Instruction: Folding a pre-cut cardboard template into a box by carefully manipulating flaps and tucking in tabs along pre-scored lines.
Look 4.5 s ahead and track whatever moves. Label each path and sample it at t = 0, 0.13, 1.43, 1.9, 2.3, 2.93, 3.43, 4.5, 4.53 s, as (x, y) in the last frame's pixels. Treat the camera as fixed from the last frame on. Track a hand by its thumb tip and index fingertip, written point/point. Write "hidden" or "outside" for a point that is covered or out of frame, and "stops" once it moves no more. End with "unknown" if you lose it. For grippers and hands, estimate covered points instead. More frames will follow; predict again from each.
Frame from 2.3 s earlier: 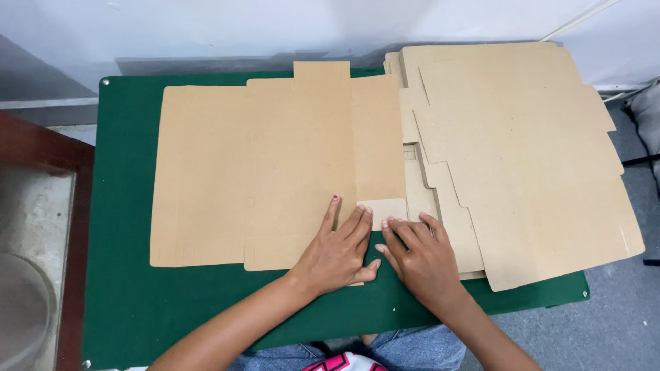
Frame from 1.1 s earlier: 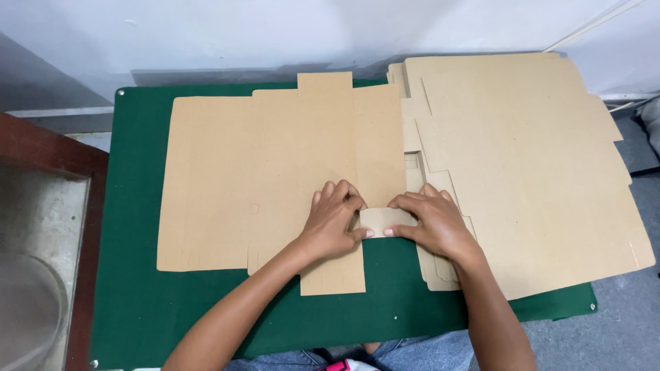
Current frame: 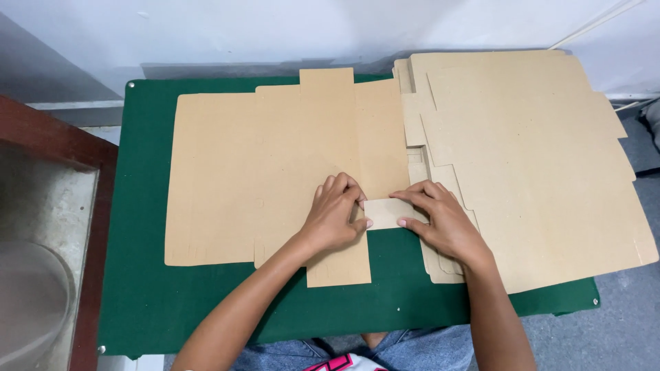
left hand: (367, 224)/(361, 210) (367, 224)/(362, 210) (311, 240)/(317, 233) (310, 265)/(315, 237) (305, 251)/(310, 237) (316, 234)/(300, 231) (319, 228)/(313, 188) (312, 230)/(313, 191) (312, 229)/(313, 191)
right hand: (400, 223)/(394, 197) (400, 223)/(394, 195) (356, 278)/(360, 252) (358, 252)/(366, 238) (367, 247)/(357, 235) (353, 222)/(369, 216) (349, 223)/(345, 184) stops

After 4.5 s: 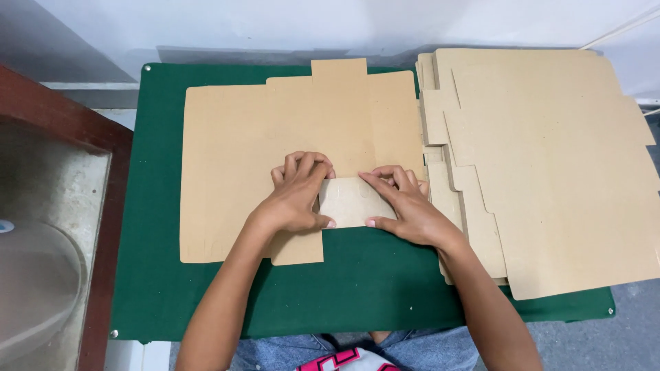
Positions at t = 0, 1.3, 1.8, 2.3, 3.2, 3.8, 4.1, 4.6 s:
left hand: (328, 225)/(331, 186) (324, 228)/(328, 196) (317, 213)/(325, 195) (329, 226)/(325, 188) (338, 225)/(331, 223) (344, 226)/(340, 217) (343, 220)/(347, 192) (338, 221)/(344, 192)
right hand: (367, 225)/(360, 178) (372, 228)/(371, 179) (371, 206)/(375, 179) (360, 230)/(367, 168) (354, 225)/(351, 220) (354, 225)/(348, 220) (352, 264)/(348, 218) (350, 246)/(351, 215)

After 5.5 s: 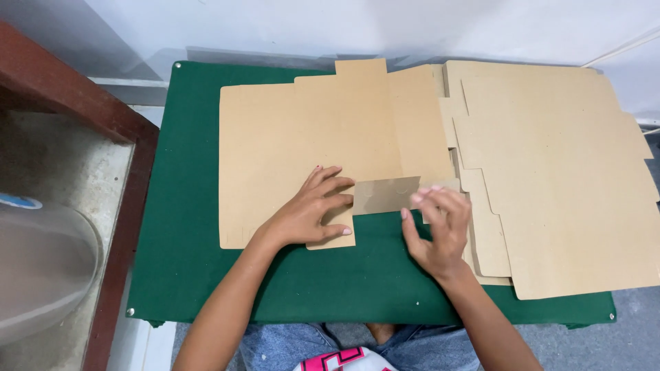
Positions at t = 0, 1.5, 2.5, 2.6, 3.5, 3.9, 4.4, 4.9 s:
left hand: (351, 235)/(356, 203) (320, 223)/(315, 216) (307, 236)/(319, 222) (309, 229)/(316, 219) (319, 218)/(311, 193) (316, 216)/(310, 192) (308, 212)/(307, 192) (315, 217)/(310, 192)
right hand: (404, 210)/(414, 195) (349, 201)/(350, 203) (350, 225)/(341, 217) (345, 218)/(341, 216) (340, 209)/(353, 201) (338, 209)/(351, 207) (348, 213)/(352, 210) (335, 216)/(352, 210)

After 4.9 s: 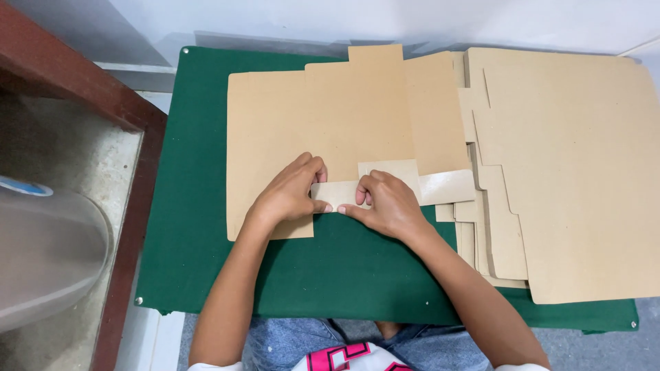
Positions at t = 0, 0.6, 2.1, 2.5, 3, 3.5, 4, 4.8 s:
left hand: (325, 212)/(321, 186) (325, 209)/(321, 187) (327, 202)/(332, 194) (326, 193)/(330, 193) (328, 195)/(330, 197) (311, 202)/(312, 193) (305, 195)/(303, 182) (272, 248)/(274, 214)
right hand: (345, 212)/(364, 206) (362, 198)/(362, 186) (355, 207)/(363, 209) (356, 206)/(365, 204) (357, 206)/(364, 204) (356, 207)/(365, 202) (350, 208)/(357, 192) (294, 236)/(303, 218)

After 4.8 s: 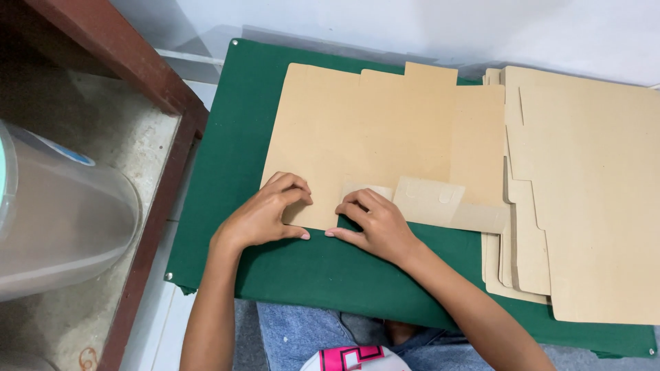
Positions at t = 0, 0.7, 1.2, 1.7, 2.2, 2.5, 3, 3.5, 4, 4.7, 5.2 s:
left hand: (305, 238)/(309, 206) (300, 206)/(306, 201) (317, 202)/(312, 196) (300, 199)/(298, 197) (315, 207)/(310, 192) (310, 200)/(307, 195) (307, 201)/(290, 188) (290, 201)/(274, 198) (290, 198)/(279, 195) (311, 200)/(315, 195) (309, 200)/(313, 193)
right hand: (328, 229)/(338, 212) (325, 229)/(338, 210) (338, 205)/(338, 206) (326, 207)/(334, 201) (329, 202)/(336, 191) (330, 202)/(336, 187) (329, 203)/(336, 188) (328, 204)/(337, 187) (329, 203)/(335, 186) (334, 212)/(333, 195) (335, 206)/(335, 195)

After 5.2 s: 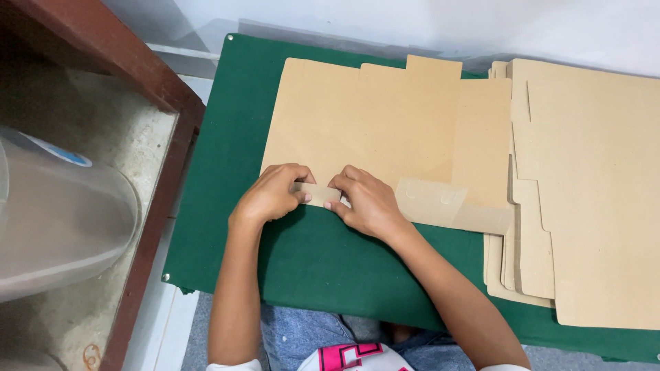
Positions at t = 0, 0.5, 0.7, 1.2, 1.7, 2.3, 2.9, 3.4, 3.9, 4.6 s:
left hand: (305, 199)/(310, 192) (254, 224)/(273, 184) (259, 231)/(273, 180) (265, 208)/(268, 188) (269, 185)/(268, 176) (264, 192)/(262, 172) (266, 189)/(264, 179) (279, 190)/(271, 181) (279, 192)/(278, 173) (295, 195)/(285, 186)
right hand: (332, 207)/(332, 195) (330, 208)/(324, 184) (326, 211)/(322, 183) (299, 210)/(291, 185) (280, 195)/(293, 186) (280, 189)/(295, 184) (301, 175)/(295, 182) (294, 188)/(298, 186) (294, 190)/(303, 180) (325, 197)/(336, 185)

